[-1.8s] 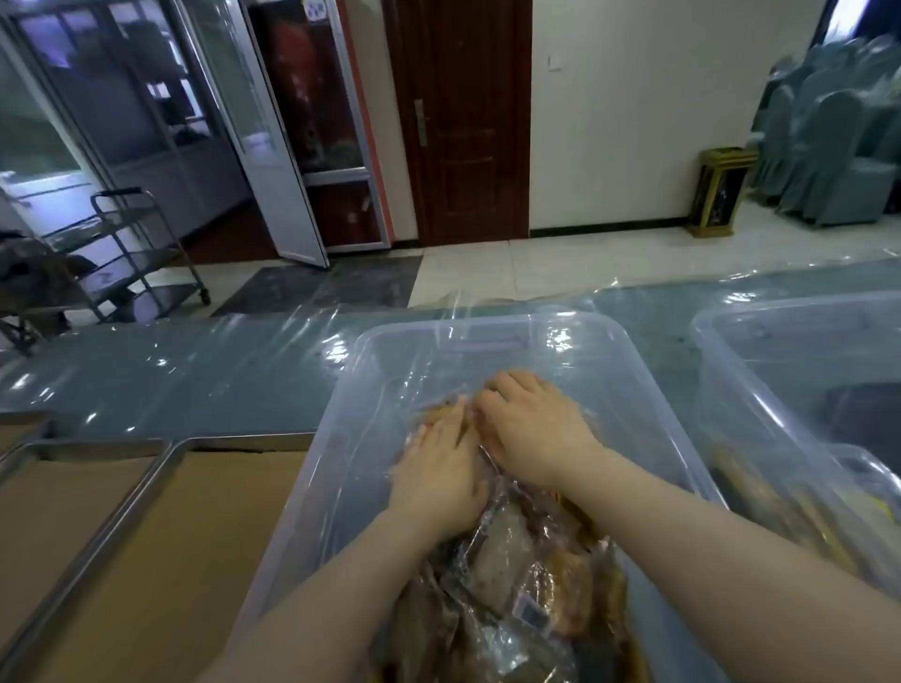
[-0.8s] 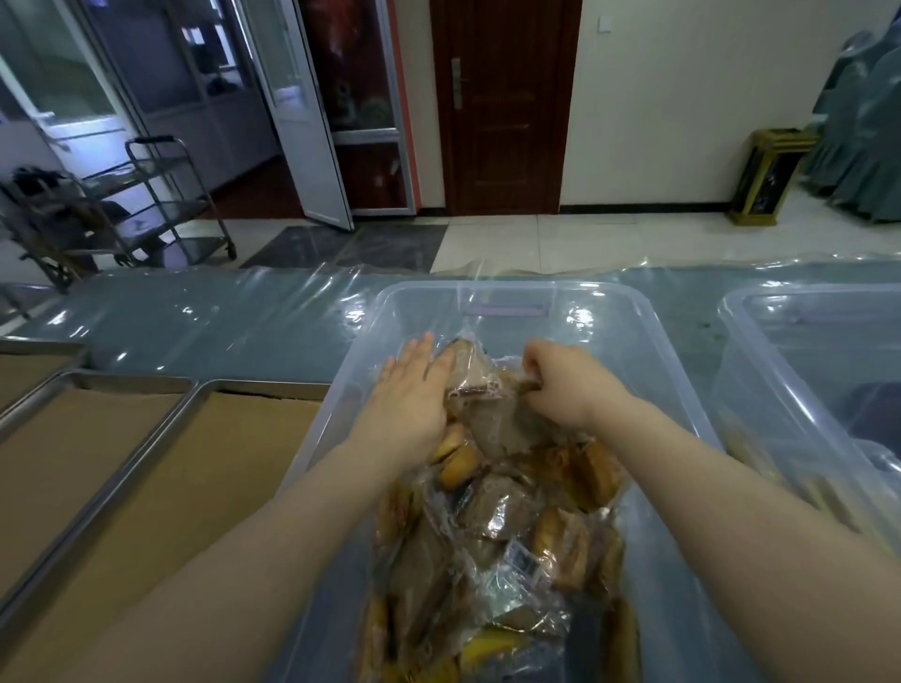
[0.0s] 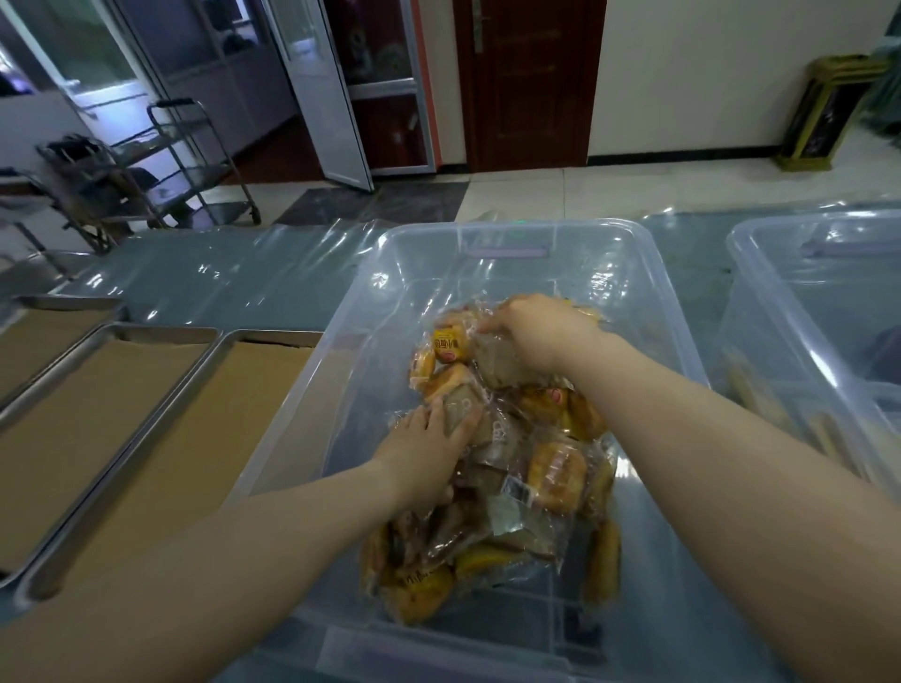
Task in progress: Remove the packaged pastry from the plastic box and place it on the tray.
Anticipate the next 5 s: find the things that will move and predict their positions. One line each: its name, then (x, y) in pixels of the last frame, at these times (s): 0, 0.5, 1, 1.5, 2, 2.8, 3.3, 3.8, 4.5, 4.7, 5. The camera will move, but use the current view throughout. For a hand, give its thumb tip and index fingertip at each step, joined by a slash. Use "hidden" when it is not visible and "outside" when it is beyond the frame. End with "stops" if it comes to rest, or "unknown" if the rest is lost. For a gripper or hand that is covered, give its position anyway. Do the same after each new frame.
wrapped brown bread slice: (503, 358) (496, 269) (197, 284) (2, 472) (225, 489) (234, 453) (245, 467) stops
pair of wrapped brown bread slices: (476, 420) (449, 301) (100, 334) outside (15, 486) (171, 461) stops
bunch of wrapped brown bread slices: (458, 521) (458, 521) (458, 521) (458, 521) (458, 521) (458, 521) (458, 521) (458, 521) (437, 501) (443, 503) (455, 515)
left hand: (453, 483)/(478, 400) (442, 349)/(434, 267) (113, 338)/(52, 252) outside outside (171, 465)/(175, 410) (29, 513)/(37, 443) (93, 456)/(84, 366) (355, 451)/(332, 353) (352, 450)/(335, 357) (351, 450)/(341, 362)
right hand: (515, 328)/(474, 319) (516, 259)/(478, 249) (197, 260)/(185, 193) outside (221, 489)/(233, 463) (213, 477)/(247, 433) (74, 517)/(108, 452) (228, 442)/(237, 397) (441, 473)/(479, 443) (457, 524)/(483, 442) (481, 553)/(487, 492)

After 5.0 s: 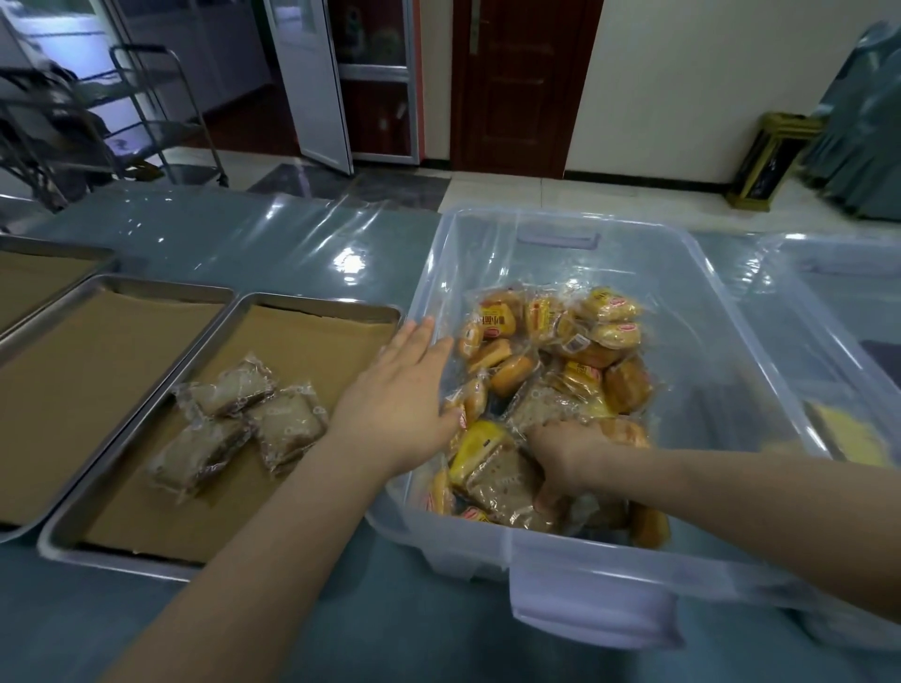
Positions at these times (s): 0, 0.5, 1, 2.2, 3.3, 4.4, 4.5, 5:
bunch of wrapped brown bread slices: (512, 472) (517, 461) (516, 387) (214, 379) (260, 449) stops
bunch of wrapped yellow buns: (493, 320) (493, 320) (493, 320) (493, 320) (493, 320) (493, 320) (531, 315) (527, 324)
left hand: (464, 394)/(453, 316) (459, 394)/(451, 314) (458, 384)/(451, 309) (22, 411)/(19, 346) (205, 366)/(211, 290) (542, 312)/(543, 264) (553, 319)/(544, 270) (525, 323)/(524, 308)
right hand: (538, 505)/(536, 454) (535, 482)/(534, 426) (541, 412)/(538, 372) (205, 403)/(223, 373) (265, 356)/(287, 304) (541, 349)/(571, 285) (548, 365)/(569, 287) (586, 330)/(574, 313)

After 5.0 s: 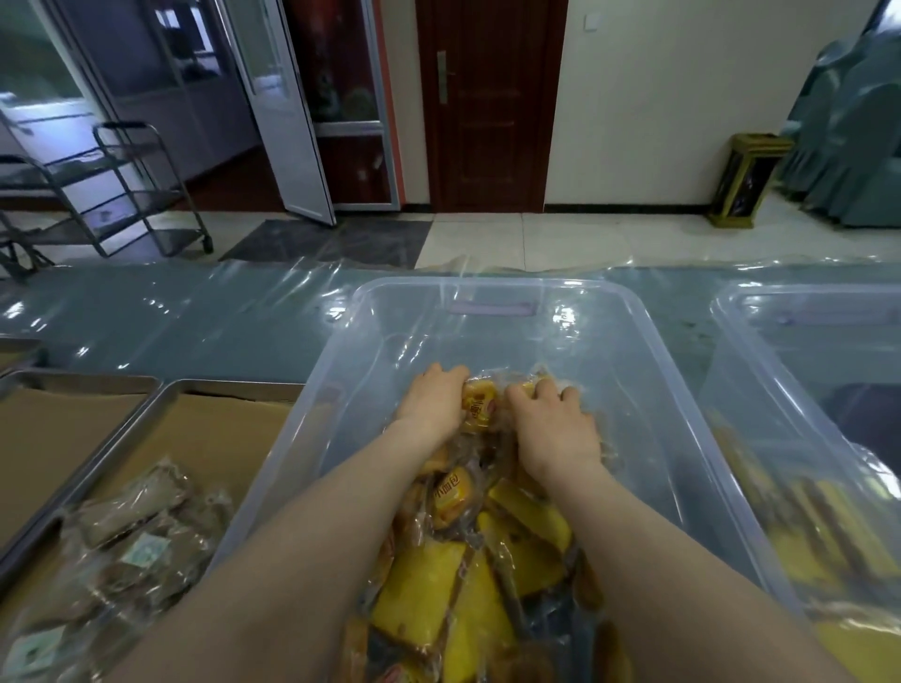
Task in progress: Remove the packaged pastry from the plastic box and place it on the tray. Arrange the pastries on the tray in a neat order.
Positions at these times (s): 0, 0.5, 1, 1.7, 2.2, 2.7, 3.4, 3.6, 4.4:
bunch of wrapped yellow buns: (472, 401) (385, 284) outside outside outside outside outside outside hidden
bunch of wrapped yellow buns: (549, 397) (449, 319) outside outside outside outside outside outside hidden
left hand: (462, 407)/(460, 388) (362, 310)/(346, 271) outside outside outside outside outside outside outside
right hand: (528, 416)/(514, 395) (446, 292)/(435, 251) outside outside outside outside outside outside outside

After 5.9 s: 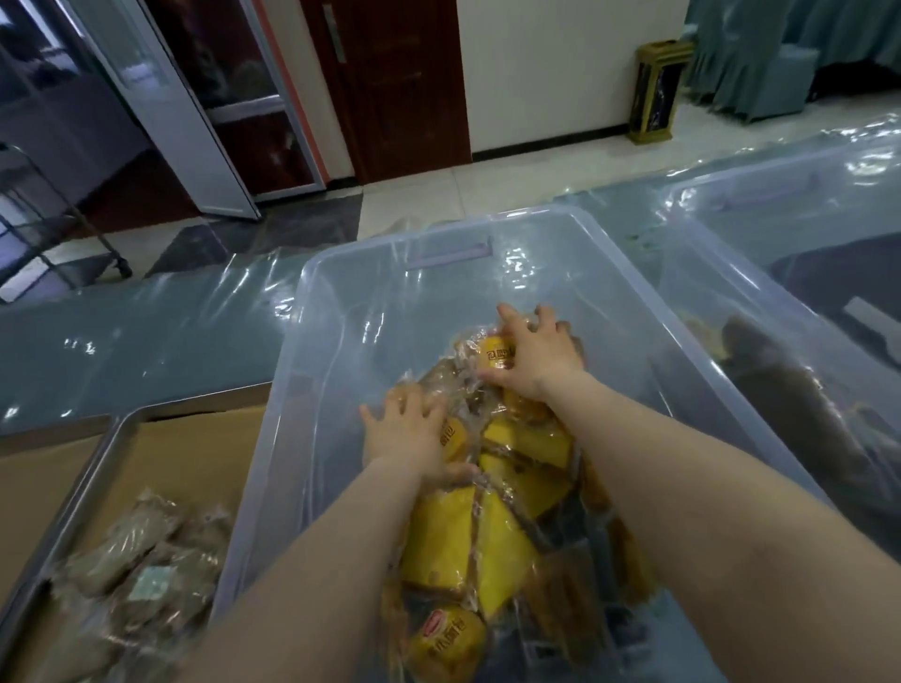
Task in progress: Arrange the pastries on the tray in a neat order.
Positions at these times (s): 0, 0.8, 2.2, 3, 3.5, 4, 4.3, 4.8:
bunch of wrapped yellow buns: (420, 408) (408, 416) (347, 270) outside outside outside outside outside
bunch of wrapped yellow buns: (500, 352) (497, 374) (463, 240) outside outside outside outside outside
left hand: (477, 467)/(444, 385) (461, 479)/(458, 404) (281, 284)/(309, 252) outside outside outside outside outside
right hand: (473, 370)/(503, 306) (484, 397)/(491, 350) (447, 221)/(450, 200) outside outside outside outside outside

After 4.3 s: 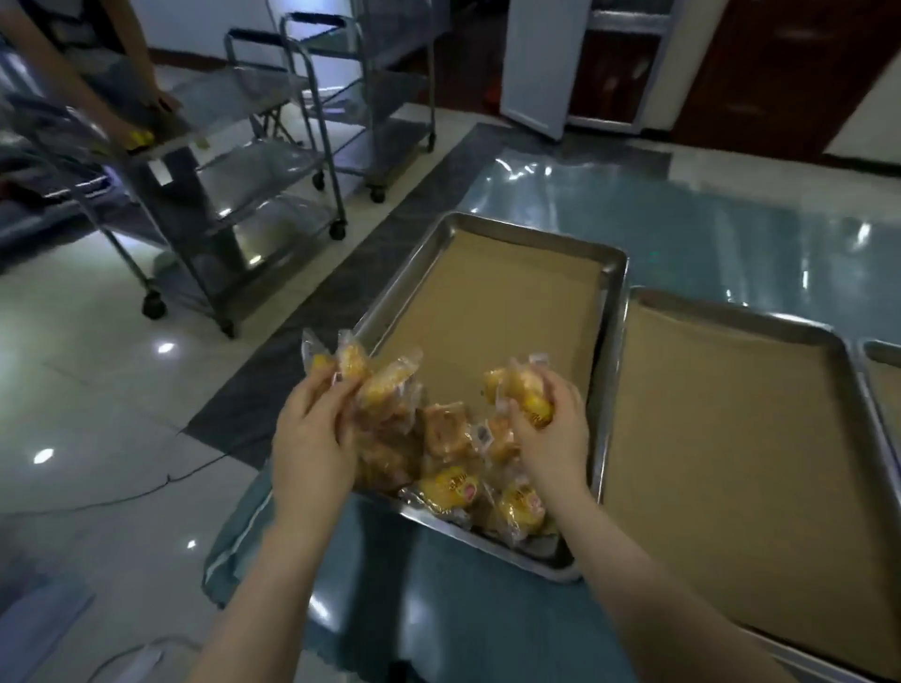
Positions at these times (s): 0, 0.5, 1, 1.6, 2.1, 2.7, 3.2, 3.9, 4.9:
bunch of wrapped yellow buns: (366, 377) (402, 377) (415, 375) stops
bunch of wrapped yellow buns: (517, 401) (507, 399) (508, 379) stops
left hand: (346, 412)/(354, 379) (443, 448)/(443, 379) (440, 372)/(423, 304) (717, 431)/(726, 352) outside outside outside outside outside
right hand: (505, 405)/(524, 370) (469, 437)/(547, 386) (491, 380)/(526, 336) (862, 403)/(845, 345) outside outside outside outside outside

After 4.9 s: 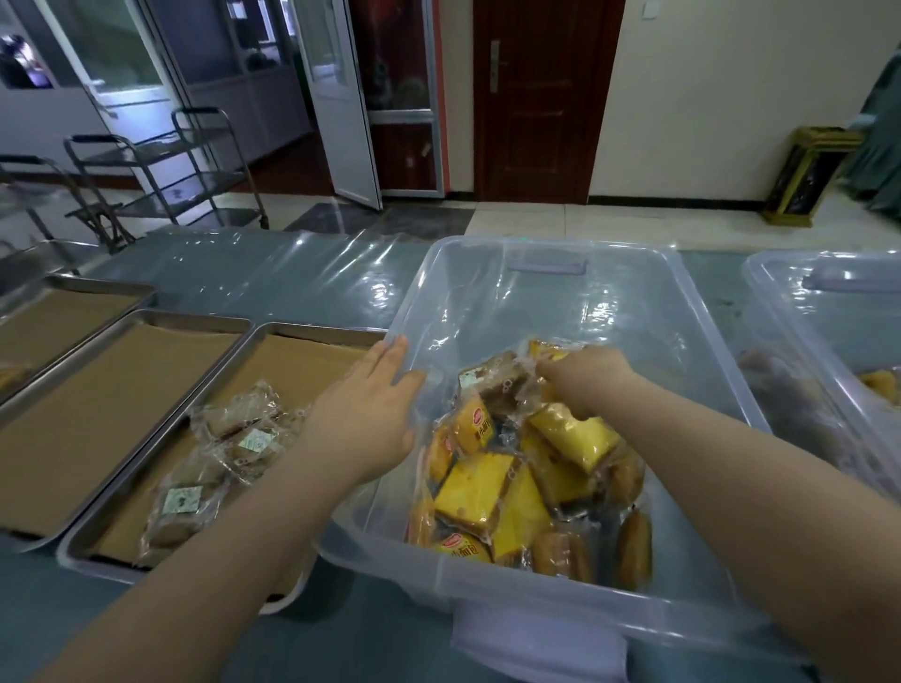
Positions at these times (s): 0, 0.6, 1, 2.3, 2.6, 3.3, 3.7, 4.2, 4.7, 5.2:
bunch of wrapped yellow buns: (460, 437) (470, 427) (469, 428) (508, 354) (458, 271) outside outside outside outside outside
bunch of wrapped golden buns: hidden hidden (583, 415) (590, 408) (539, 350) outside outside outside outside outside
left hand: (417, 414)/(427, 355) (479, 375)/(486, 360) (447, 457)/(486, 404) (472, 354)/(498, 313) (443, 309)/(456, 219) outside outside outside outside outside
right hand: (579, 396)/(545, 370) (589, 421)/(579, 387) (585, 427)/(575, 400) (593, 437)/(584, 394) (530, 399)/(537, 312) outside outside outside outside outside

